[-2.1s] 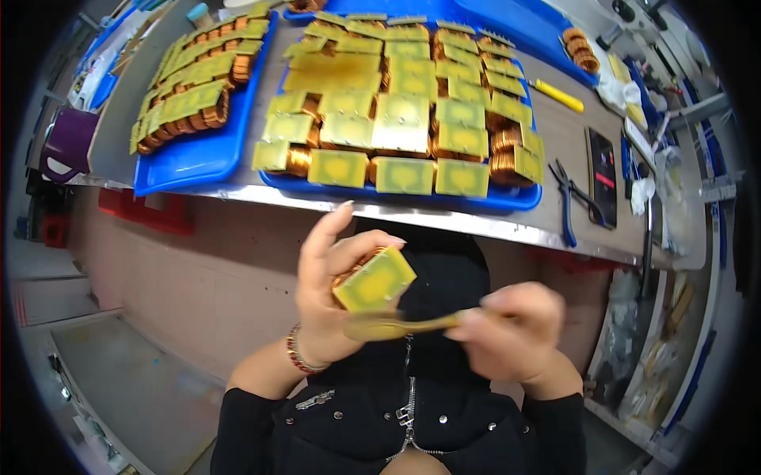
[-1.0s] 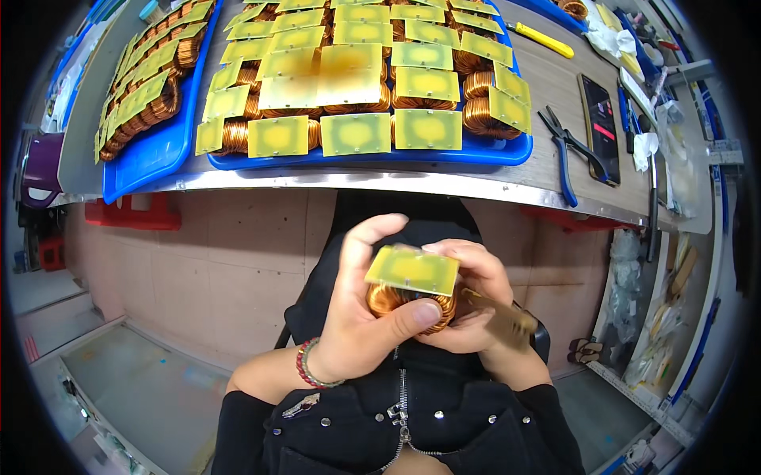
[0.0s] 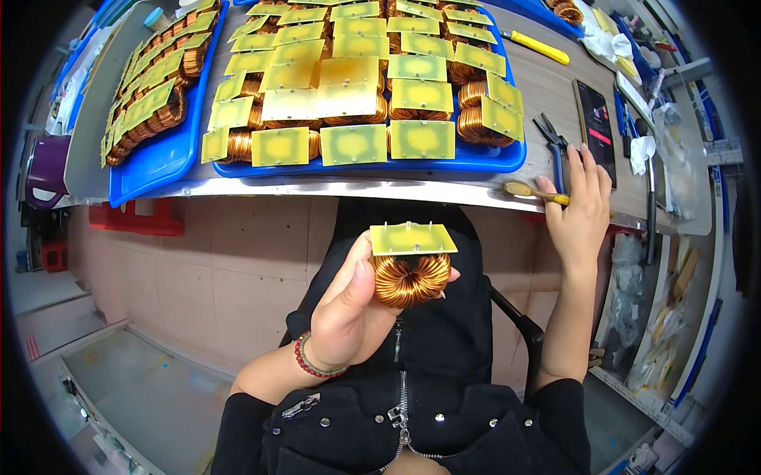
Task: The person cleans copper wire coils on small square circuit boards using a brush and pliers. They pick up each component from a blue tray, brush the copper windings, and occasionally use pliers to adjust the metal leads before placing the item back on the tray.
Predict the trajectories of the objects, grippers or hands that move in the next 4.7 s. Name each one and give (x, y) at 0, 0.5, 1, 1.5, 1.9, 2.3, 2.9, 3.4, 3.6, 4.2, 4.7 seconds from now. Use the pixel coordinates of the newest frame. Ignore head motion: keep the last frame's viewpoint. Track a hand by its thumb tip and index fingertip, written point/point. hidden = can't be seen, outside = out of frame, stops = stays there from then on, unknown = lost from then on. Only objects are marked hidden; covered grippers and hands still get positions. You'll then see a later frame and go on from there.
copper coil on yellow square board: (411, 265) (371, 261) (357, 278) (359, 297) (364, 299) (367, 297) (367, 296) (381, 276) (379, 268) (392, 281) (401, 274)
yellow-handled brush: (549, 196) (556, 189) (531, 341) (489, 332) (488, 320) (491, 316) (491, 314) (567, 282) (565, 284) (573, 251) (571, 221)
blue-handled pliers: (555, 145) (564, 161) (513, 285) (473, 310) (464, 297) (466, 297) (464, 296) (566, 248) (562, 253) (578, 216) (560, 163)
left hand: (362, 259)/(414, 221) (388, 266)/(371, 212) (382, 276)/(379, 237) (385, 295)/(384, 263) (392, 300)/(390, 266) (395, 300)/(393, 265) (394, 297)/(393, 264) (383, 317)/(406, 248) (347, 253)/(414, 255) (346, 234)/(434, 257) (355, 237)/(420, 224)
right hand: (554, 177)/(576, 150) (556, 170)/(578, 162) (494, 295)/(494, 258) (478, 303)/(480, 277) (492, 289)/(480, 249) (499, 285)/(491, 259) (501, 279)/(494, 259) (551, 254)/(574, 219) (550, 254)/(569, 224) (568, 222)/(589, 195) (583, 235)/(593, 215)

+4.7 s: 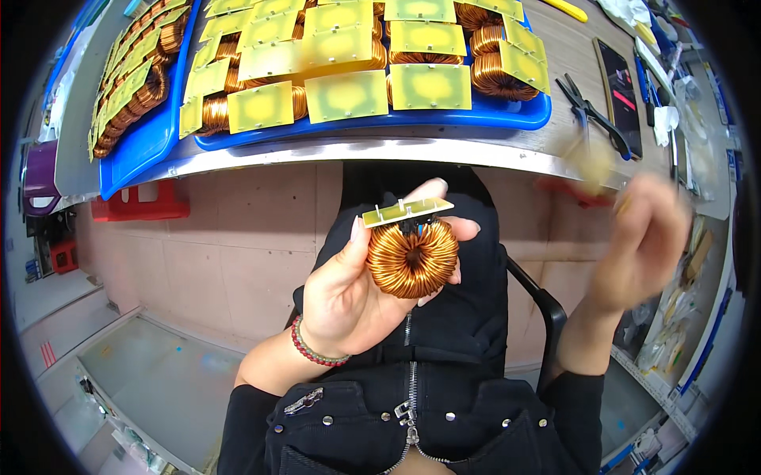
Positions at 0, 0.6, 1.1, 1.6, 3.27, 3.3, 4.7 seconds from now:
copper coil on yellow square board: (411, 248) (404, 263) (400, 252) (401, 256) (412, 286) (413, 289) (408, 268)
yellow-handled brush: (609, 190) (487, 275) (506, 226) (471, 323) (527, 361) (517, 356) (473, 306)
left hand: (355, 207)/(432, 189) (360, 223)/(418, 201) (348, 214)/(417, 181) (350, 205)/(428, 184) (413, 315)/(389, 162) (413, 319)/(400, 163) (417, 301)/(395, 229)
right hand: (624, 208)/(632, 185) (492, 280)/(507, 282) (510, 234)/(526, 231) (462, 326)/(490, 317) (481, 334)/(511, 336) (471, 352)/(503, 351) (485, 306)/(494, 266)

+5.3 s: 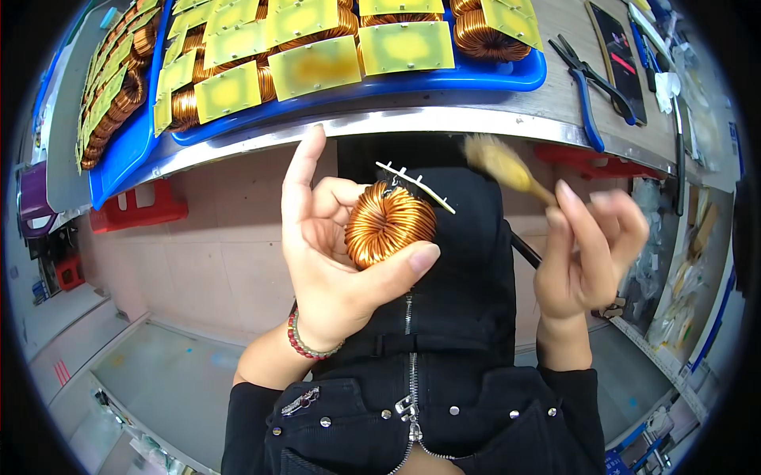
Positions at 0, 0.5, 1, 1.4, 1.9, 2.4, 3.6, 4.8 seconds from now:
copper coil on yellow square board: (394, 220) (398, 196) (404, 209) (398, 204) (494, 175) (466, 71) hidden hidden
yellow-handled brush: (537, 190) (532, 225) (496, 221) (517, 196) (534, 245) (505, 101) (665, 70) (682, 45)
left hand: (427, 252)/(320, 134) (368, 208)/(388, 139) (343, 168)/(388, 129) (358, 175)/(396, 139) (509, 222)/(500, 90) (520, 37)/(504, 35) unknown
right hand: (544, 206)/(560, 188) (539, 230)/(553, 212) (519, 224)/(521, 212) (533, 208)/(540, 185) (515, 197)/(531, 140) (512, 82)/(486, 35) unknown

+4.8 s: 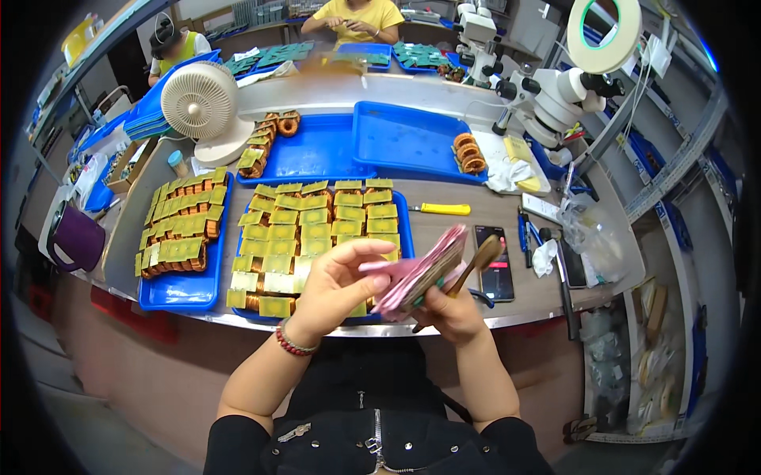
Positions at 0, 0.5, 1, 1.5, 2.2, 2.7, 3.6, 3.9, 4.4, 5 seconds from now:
yellow-handled brush: (466, 273) (463, 275) (456, 272) (445, 280) (442, 304) (461, 261) (428, 247) (427, 235) (464, 192) (484, 174)
bundle of pink and brown cards with teal clip: (422, 273) (404, 250) (413, 246) (414, 248) (397, 254) (413, 223) (386, 218) (395, 214) (441, 190) (456, 201)
pink paper slip with handwriting: hidden hidden hidden hidden (336, 201) (315, 215) (271, 253) (327, 227) (421, 169) (470, 189)
second pink paper slip with handwriting: hidden hidden hidden hidden hidden hidden hidden hidden (385, 199) (400, 187)
left hand: (386, 280)/(392, 246) (373, 272)/(376, 267) (402, 268)/(403, 248) (385, 259)/(393, 234) (382, 265)/(334, 206) (295, 225)/(292, 211) (254, 247)/(257, 251) (316, 232)/(318, 216) (413, 171)/(405, 175) (421, 159)/(410, 175)
right hand: (427, 288)/(402, 270) (437, 274)/(424, 258) (427, 274)/(431, 250) (421, 264)/(429, 243) (401, 273)/(416, 257) (412, 262)/(423, 232) (400, 256)/(409, 245) (404, 252)/(419, 242) (446, 204)/(455, 211) (474, 182)/(485, 182)

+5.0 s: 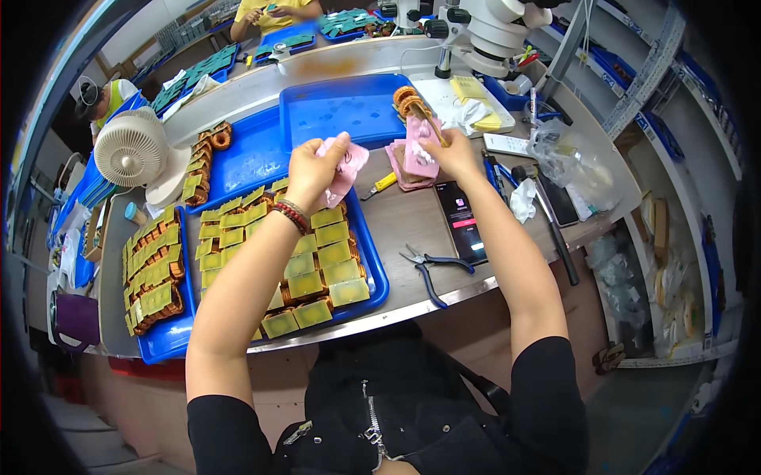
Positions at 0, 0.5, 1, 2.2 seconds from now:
yellow-handled brush: (433, 127) (436, 178) (377, 250) (406, 244)
pink paper slip with handwriting: (421, 147) (419, 208) (389, 282) (379, 254)
second pink paper slip with handwriting: (342, 169) (421, 155) stops
left hand: (347, 135)/(342, 156) (378, 279)/(374, 245) (359, 296)/(359, 281) (266, 350)/(245, 327)
right hand: (422, 139)/(435, 136) (418, 205)/(420, 187) (388, 268)/(385, 243) (408, 228)/(410, 206)

